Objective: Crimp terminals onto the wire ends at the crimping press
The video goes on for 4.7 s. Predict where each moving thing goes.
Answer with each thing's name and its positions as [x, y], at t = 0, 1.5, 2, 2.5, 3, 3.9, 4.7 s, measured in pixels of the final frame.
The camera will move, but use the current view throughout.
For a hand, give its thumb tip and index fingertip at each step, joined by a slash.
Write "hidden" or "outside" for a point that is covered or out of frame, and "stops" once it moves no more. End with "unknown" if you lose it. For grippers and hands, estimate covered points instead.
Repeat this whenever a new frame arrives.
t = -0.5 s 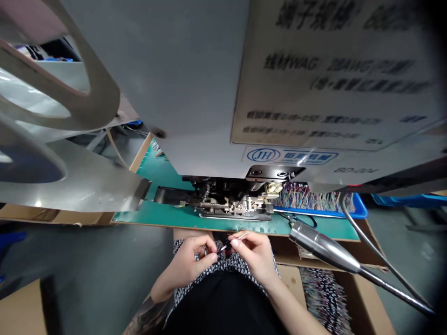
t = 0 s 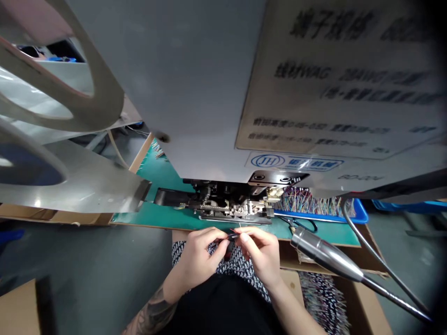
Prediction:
short black cable with colored wire ends: [231, 236] [228, 227] [231, 223] [231, 222] [230, 228] [231, 221] [231, 230]
left hand: [225, 239]/[229, 243] [217, 227]/[223, 230] [222, 225]/[227, 227] [221, 225]/[226, 228] [220, 229]/[224, 232] [223, 223]/[226, 224] [223, 230]/[228, 234]
right hand: [240, 231]/[234, 233] [235, 224]/[235, 231] [244, 214]/[241, 227] [241, 213]/[239, 229] [236, 221]/[238, 240] [241, 212]/[240, 229] [236, 222]/[238, 236]

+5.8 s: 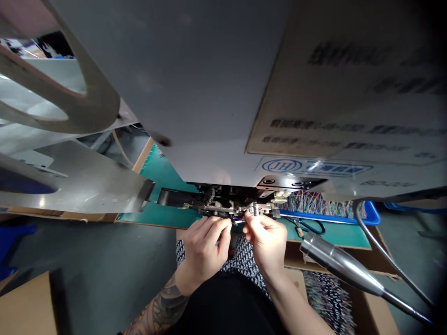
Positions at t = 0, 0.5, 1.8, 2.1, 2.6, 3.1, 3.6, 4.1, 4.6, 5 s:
short black cable with colored wire ends: [235, 222] [235, 229] [236, 222] [236, 233] [245, 260] [246, 268] [246, 267] [240, 252] [223, 241] [224, 241]
left hand: [226, 225]/[232, 223] [225, 230]/[231, 231] [226, 224]/[231, 224] [236, 243]/[238, 222] [250, 268]/[251, 240] [253, 277]/[255, 245] [253, 276]/[253, 237] [238, 261]/[239, 230] [219, 243]/[218, 236] [217, 241]/[215, 233]
right hand: [246, 212]/[245, 231] [242, 223]/[244, 237] [246, 212]/[248, 228] [246, 225]/[249, 238] [251, 243]/[257, 259] [253, 248]/[261, 265] [254, 247]/[264, 265] [257, 249]/[249, 240] [229, 254]/[231, 259] [250, 240]/[248, 246]

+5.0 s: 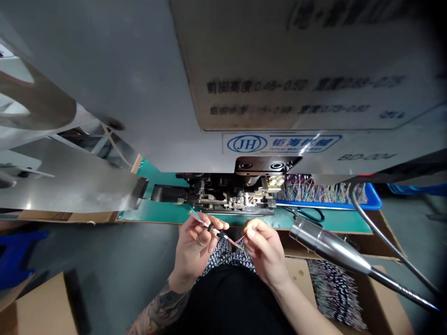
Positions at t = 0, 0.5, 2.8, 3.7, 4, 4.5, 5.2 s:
short black cable with colored wire ends: [219, 233] [261, 229] hidden hidden hidden hidden hidden
short black cable with colored wire ends: hidden hidden [175, 226] [226, 229] [228, 223] [229, 217] [228, 226]
left hand: [210, 233]/[210, 225] [244, 244]/[246, 231] [181, 225]/[185, 224] [225, 233]/[228, 235] [224, 224]/[227, 229] [223, 219]/[227, 223] [220, 226]/[225, 230]
right hand: [245, 231]/[244, 236] [265, 243]/[269, 247] [245, 231]/[245, 239] [235, 222]/[235, 226] [238, 215]/[238, 224] [238, 204]/[240, 222] [235, 225]/[235, 231]

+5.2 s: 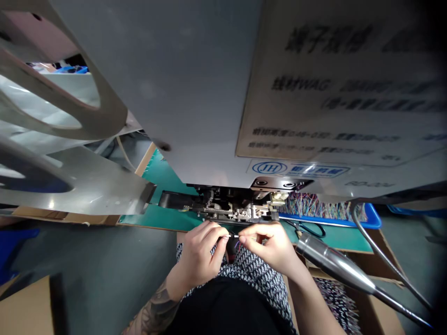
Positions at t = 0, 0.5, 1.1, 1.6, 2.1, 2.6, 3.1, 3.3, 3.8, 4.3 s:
short black cable with colored wire ends: [232, 236] [236, 230] [235, 227] [234, 226] [233, 234] [237, 229] [236, 226] [236, 226] [233, 233] [237, 229]
left hand: [224, 236]/[228, 240] [228, 230]/[234, 231] [228, 229]/[233, 230] [226, 229]/[232, 229] [225, 233]/[229, 238] [228, 230]/[233, 231] [227, 228]/[232, 228] [226, 228]/[232, 228] [223, 235]/[229, 237] [228, 229]/[233, 230]
right hand: [239, 236]/[238, 242] [247, 221]/[246, 231] [243, 217]/[244, 228] [242, 218]/[242, 230] [241, 228]/[241, 234] [245, 220]/[246, 232] [243, 216]/[246, 233] [244, 217]/[246, 234] [239, 226]/[241, 240] [245, 220]/[249, 239]

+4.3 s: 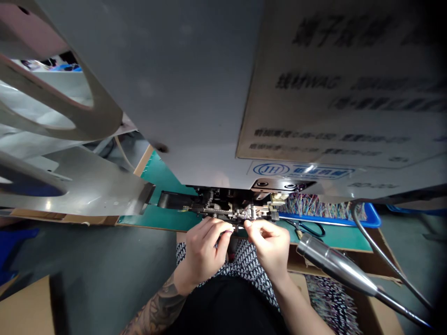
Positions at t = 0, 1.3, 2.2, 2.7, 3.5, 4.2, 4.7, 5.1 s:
short black cable with colored wire ends: [237, 229] [235, 232] [236, 225] [236, 224] [239, 248] [242, 253] stops
left hand: [227, 229]/[233, 230] [228, 232]/[231, 240] [229, 228]/[233, 232] [228, 228]/[231, 231] [231, 252]/[234, 257] [232, 256]/[235, 262] stops
right hand: [245, 220]/[248, 239] [244, 226]/[240, 229] [246, 214]/[250, 236] [245, 214]/[250, 236] [252, 231]/[251, 240] [253, 231]/[254, 246] [253, 232]/[255, 247] [253, 234]/[257, 249]

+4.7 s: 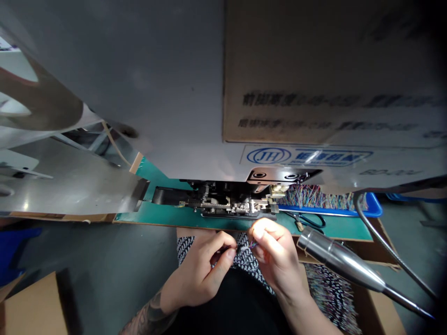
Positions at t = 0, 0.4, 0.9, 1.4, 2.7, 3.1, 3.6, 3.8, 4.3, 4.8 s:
short black cable with colored wire ends: [240, 248] [241, 248] [249, 257] [259, 261] [257, 252] stops
left hand: [231, 251]/[234, 257] [231, 252]/[233, 258] [248, 261]/[256, 226] [256, 266]/[269, 246] [254, 256]/[266, 242] [254, 258]/[266, 247] [254, 258]/[266, 249] [254, 258]/[263, 252] [254, 258]/[263, 247] [255, 258]/[266, 244]
right hand: [252, 226]/[255, 241] [252, 228]/[257, 243] [258, 232]/[261, 251] [266, 235]/[266, 253] stops

